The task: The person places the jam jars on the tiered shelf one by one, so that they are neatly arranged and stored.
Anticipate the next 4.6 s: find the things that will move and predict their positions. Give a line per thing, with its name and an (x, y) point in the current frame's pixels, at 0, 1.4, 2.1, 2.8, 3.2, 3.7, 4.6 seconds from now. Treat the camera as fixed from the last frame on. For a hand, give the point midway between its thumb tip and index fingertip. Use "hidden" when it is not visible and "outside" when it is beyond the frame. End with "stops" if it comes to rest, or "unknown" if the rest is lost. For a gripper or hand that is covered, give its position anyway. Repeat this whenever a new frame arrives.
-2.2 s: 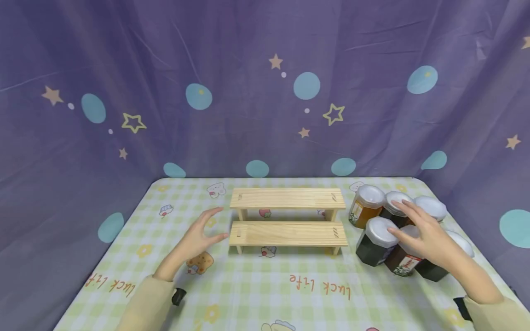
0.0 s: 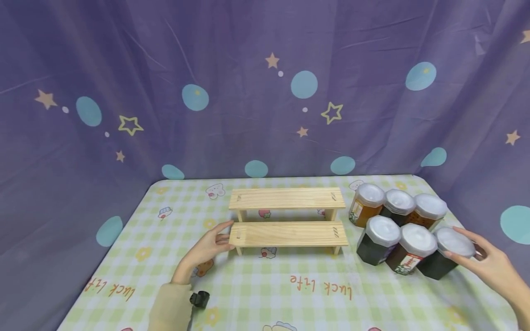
dark green jam jar: (444, 255) (444, 254) (452, 252) (482, 240) (472, 224) (431, 210) (369, 197)
right hand: (444, 236) (442, 243) (450, 238) (489, 228) (474, 208) (428, 196) (365, 184)

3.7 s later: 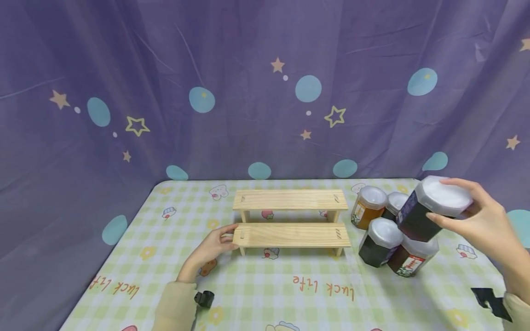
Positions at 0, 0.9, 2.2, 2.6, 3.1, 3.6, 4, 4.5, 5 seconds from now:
dark green jam jar: (432, 209) (373, 195) (306, 187) (289, 184) (270, 181) (261, 183) (257, 183) stops
right hand: (430, 197) (368, 185) (296, 176) (279, 172) (259, 171) (250, 172) (246, 171) stops

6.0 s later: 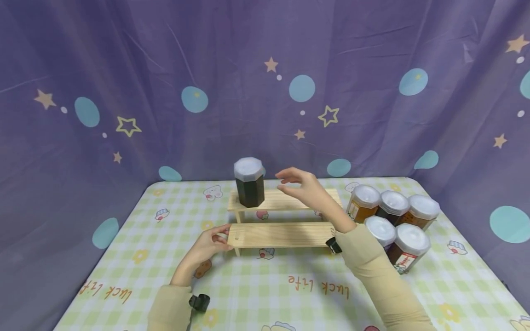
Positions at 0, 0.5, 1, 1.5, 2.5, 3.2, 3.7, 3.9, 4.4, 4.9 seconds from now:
red jam jar: (407, 249) (407, 249) (407, 249) (407, 249) (407, 249) (407, 249) (405, 248) (404, 248) (406, 249) (418, 240)
right hand: (271, 182) (299, 193) (342, 203) (371, 216) (410, 233) (405, 237) (402, 239) (400, 239) (403, 237) (420, 227)

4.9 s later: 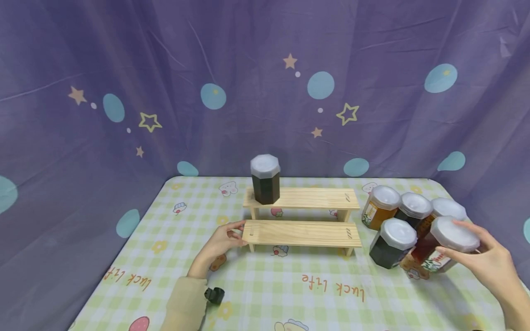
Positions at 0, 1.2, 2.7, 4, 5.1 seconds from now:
red jam jar: (442, 246) (424, 206) (327, 182) (300, 181) (298, 180)
right hand: (443, 231) (422, 193) (318, 169) (290, 168) (288, 169)

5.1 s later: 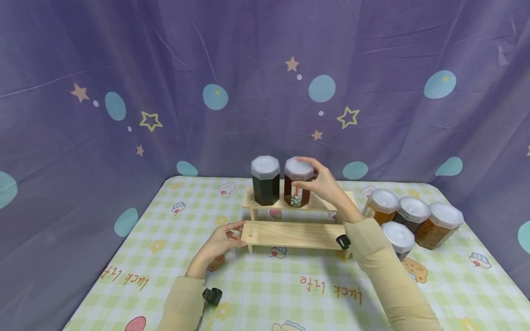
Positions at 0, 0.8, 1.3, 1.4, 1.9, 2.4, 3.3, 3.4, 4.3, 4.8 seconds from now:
right hand: (289, 170) (311, 175) (335, 194) (342, 197) (364, 212) (382, 221) (390, 235) (390, 235) (387, 238) (384, 237)

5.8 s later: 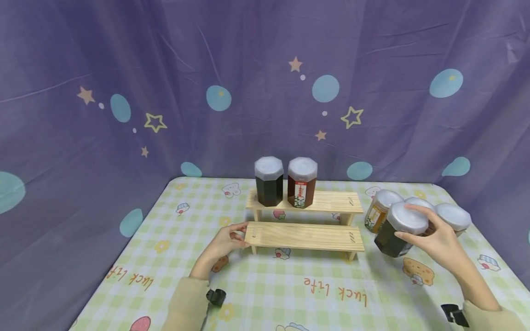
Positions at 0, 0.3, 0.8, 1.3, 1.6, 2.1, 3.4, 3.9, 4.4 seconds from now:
dark jam jar with purple label: (401, 230) (397, 221) (384, 206) (370, 196) (361, 190) (348, 186) (336, 184) stops
right hand: (396, 220) (392, 211) (379, 195) (365, 184) (355, 177) (341, 175) (328, 171) (333, 172) (348, 176)

